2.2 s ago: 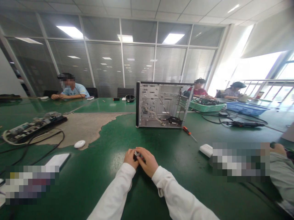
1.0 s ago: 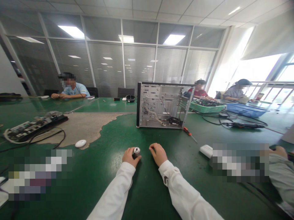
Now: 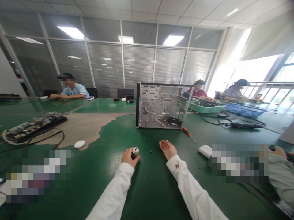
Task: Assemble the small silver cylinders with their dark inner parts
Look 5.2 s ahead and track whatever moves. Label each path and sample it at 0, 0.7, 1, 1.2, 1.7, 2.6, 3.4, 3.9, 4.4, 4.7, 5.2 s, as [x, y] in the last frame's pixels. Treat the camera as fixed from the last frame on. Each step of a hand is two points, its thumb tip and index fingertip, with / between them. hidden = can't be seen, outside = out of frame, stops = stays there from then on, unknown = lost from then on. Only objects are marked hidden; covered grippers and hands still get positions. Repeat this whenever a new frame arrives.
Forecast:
small silver cylinder: [135, 153] [135, 153] [135, 153] [135, 153] [135, 153] [139, 160] hidden hidden [142, 157] [141, 156] [203, 169]
small dark inner part: [151, 152] [151, 152] [151, 152] [151, 152] [151, 152] hidden [142, 153] [142, 154] [143, 155] hidden hidden
left hand: [137, 156]/[135, 149] [138, 158]/[135, 149] [138, 158]/[135, 149] [138, 158]/[135, 149] [138, 158]/[135, 149] [143, 163]/[144, 156] unknown
right hand: [166, 140]/[164, 142] [165, 140]/[163, 141] [165, 141]/[163, 141] [165, 141]/[163, 141] [155, 146]/[154, 145] [141, 157]/[138, 156] [145, 154]/[143, 155] [145, 154]/[142, 155] [142, 160]/[141, 155] [142, 161]/[141, 154] [197, 173]/[200, 164]

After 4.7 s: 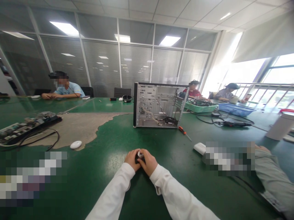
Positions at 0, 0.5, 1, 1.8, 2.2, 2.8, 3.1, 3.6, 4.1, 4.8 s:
small silver cylinder: [140, 155] [198, 166] [213, 162] [207, 157] [207, 154] [159, 155] [137, 153] [137, 153] [139, 151] [138, 150]
left hand: [140, 163]/[141, 151] [141, 162]/[140, 151] [140, 162]/[140, 152] [140, 161]/[141, 153] [140, 161]/[141, 153] [143, 164]/[142, 152] [137, 160]/[138, 152] [137, 159]/[137, 151] [139, 156]/[136, 146] [138, 153]/[135, 144]
right hand: [141, 160]/[139, 153] [193, 169]/[196, 161] [210, 164]/[216, 158] [206, 157]/[206, 151] [204, 155]/[205, 153] [158, 156]/[156, 153] [136, 155]/[135, 145] [139, 157]/[136, 149] [142, 150]/[144, 146] [142, 150]/[141, 153]

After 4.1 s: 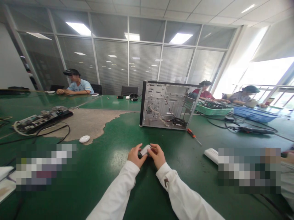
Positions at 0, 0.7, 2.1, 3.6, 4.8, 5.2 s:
small silver cylinder: [145, 150] [144, 149] [148, 149] [148, 151] [147, 156] [147, 157]
left hand: [145, 155]/[142, 145] [144, 153]/[141, 143] [146, 151]/[143, 149] [147, 156]/[149, 148] [147, 164]/[146, 154] [137, 156]/[139, 150]
right hand: [148, 150]/[150, 146] [148, 150]/[147, 153] [152, 147]/[153, 145] [151, 147]/[153, 147] [159, 142]/[155, 144] [159, 142]/[155, 144]

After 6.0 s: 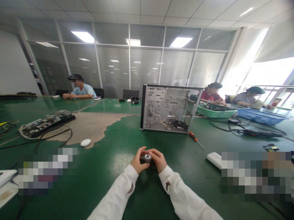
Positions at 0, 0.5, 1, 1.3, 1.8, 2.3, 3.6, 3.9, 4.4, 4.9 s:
small silver cylinder: [147, 159] [144, 157] [145, 157] [141, 154] [141, 154] [141, 154] [142, 154] [142, 154] [142, 154] [144, 158]
small dark inner part: [147, 156] [146, 155] [148, 150] [152, 152] [153, 157] stops
left hand: [147, 165]/[146, 148] [148, 161]/[146, 149] [148, 162]/[147, 150] [145, 159]/[144, 150] [144, 159]/[144, 150] [145, 156]/[143, 148] [145, 160]/[144, 149] [144, 160]/[144, 150] [145, 160]/[145, 151] [146, 164]/[149, 155]
right hand: [150, 153]/[148, 153] [147, 157]/[145, 153] [149, 153]/[149, 151] [152, 155]/[152, 153] [154, 159]/[153, 157] [165, 144]/[164, 144] [153, 156]/[152, 151] [153, 157]/[151, 153] [154, 156]/[151, 152] [151, 162]/[146, 154]

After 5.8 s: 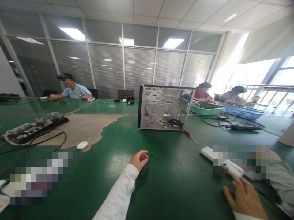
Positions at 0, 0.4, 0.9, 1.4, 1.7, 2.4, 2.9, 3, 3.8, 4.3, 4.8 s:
small silver cylinder: [223, 169] [223, 169] [223, 169] [223, 169] [223, 169] [223, 169] [243, 187] [240, 188] [153, 160] [142, 153] [144, 152]
small dark inner part: [152, 154] [152, 154] [151, 158] [151, 162] [171, 165] [243, 174] [244, 178] [232, 175] [153, 156] [142, 149] hidden
left hand: [147, 160]/[148, 153] [147, 160]/[148, 153] [145, 159]/[146, 152] [143, 157]/[143, 150] [143, 157]/[143, 150] [143, 157]/[143, 150] [144, 157]/[144, 150] [143, 157]/[143, 150] [144, 154]/[144, 150] [141, 158]/[143, 149] [145, 157]/[143, 151]

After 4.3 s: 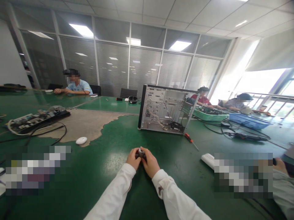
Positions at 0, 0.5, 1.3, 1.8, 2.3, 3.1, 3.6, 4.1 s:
small silver cylinder: [141, 153] [143, 152] [139, 152] [140, 152] [145, 155] [148, 152] [146, 152] [143, 154]
left hand: [139, 158]/[142, 150] [143, 158]/[141, 151] [142, 154]/[138, 150] [142, 154]/[140, 150] [146, 160]/[146, 151] [147, 160]/[147, 150] [145, 160]/[143, 152] [143, 159]/[141, 155]
right hand: [144, 160]/[141, 149] [145, 154]/[148, 148] [145, 152]/[143, 155] [145, 152]/[143, 157] [147, 150]/[141, 155] [151, 150]/[151, 147] [148, 154]/[151, 145] [143, 160]/[142, 151]

